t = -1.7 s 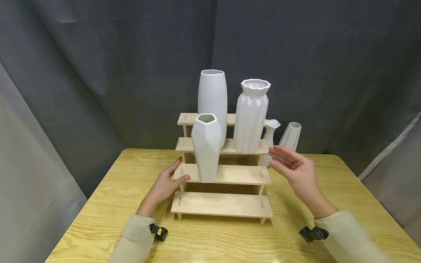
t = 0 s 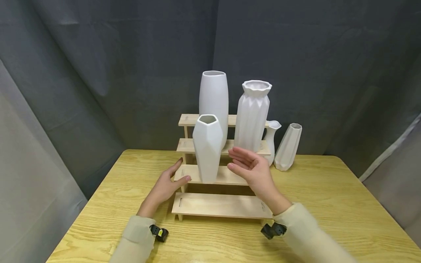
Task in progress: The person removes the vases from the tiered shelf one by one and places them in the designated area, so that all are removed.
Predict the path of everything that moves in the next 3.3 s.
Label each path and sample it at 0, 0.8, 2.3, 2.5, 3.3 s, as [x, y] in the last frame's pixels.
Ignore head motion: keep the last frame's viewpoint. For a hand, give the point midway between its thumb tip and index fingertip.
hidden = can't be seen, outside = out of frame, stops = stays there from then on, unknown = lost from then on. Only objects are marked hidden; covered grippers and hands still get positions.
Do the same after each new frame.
white faceted vase with pentagonal mouth: [208, 148] [208, 148] [213, 151] [217, 152] [242, 154]
right hand: [236, 157] [225, 156] [221, 156] [225, 157] [248, 160]

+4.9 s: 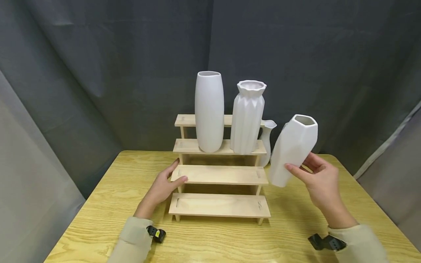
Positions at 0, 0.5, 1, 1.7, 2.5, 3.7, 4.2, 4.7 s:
white faceted vase with pentagonal mouth: [293, 150] [293, 151] [288, 149] [281, 150] [277, 153] [274, 154] stops
right hand: [295, 158] [297, 157] [291, 155] [285, 154] [282, 156] [277, 159] stops

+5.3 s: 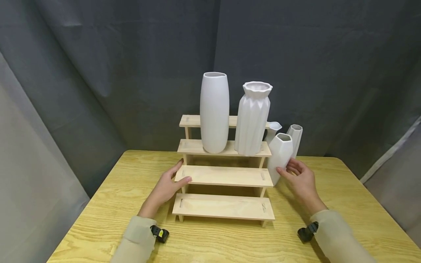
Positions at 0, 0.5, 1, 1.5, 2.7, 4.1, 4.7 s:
right hand: [287, 162] [293, 163] [297, 164] [293, 164] [284, 153] [273, 138] [267, 134]

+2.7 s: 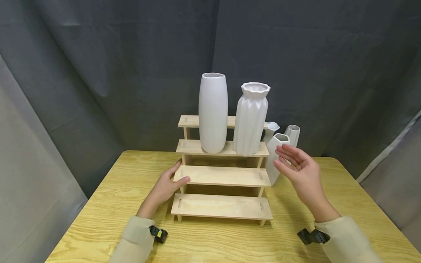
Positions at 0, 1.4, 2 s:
right hand: [282, 153] [271, 138] [265, 134]

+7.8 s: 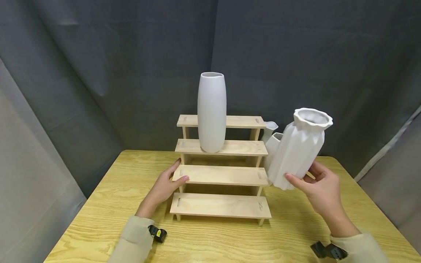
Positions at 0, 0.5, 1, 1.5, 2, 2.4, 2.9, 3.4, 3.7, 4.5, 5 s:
white ribbed vase with ruffled rim: [298, 150] [304, 154] [310, 156] [311, 157] [308, 159] [304, 159] [302, 159] stops
right hand: [295, 166] [301, 169] [306, 172] [306, 171] [307, 171] [303, 171] stops

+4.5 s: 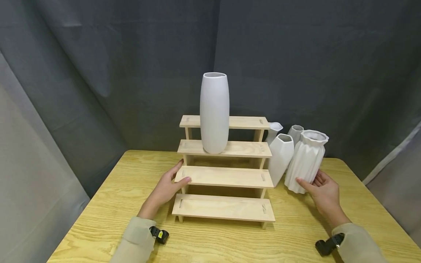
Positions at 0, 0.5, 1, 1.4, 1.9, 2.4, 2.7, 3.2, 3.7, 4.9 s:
right hand: [309, 171] [308, 171] [308, 170] [307, 171] [306, 171] [306, 172] [304, 174] [304, 174] [307, 174] [315, 179]

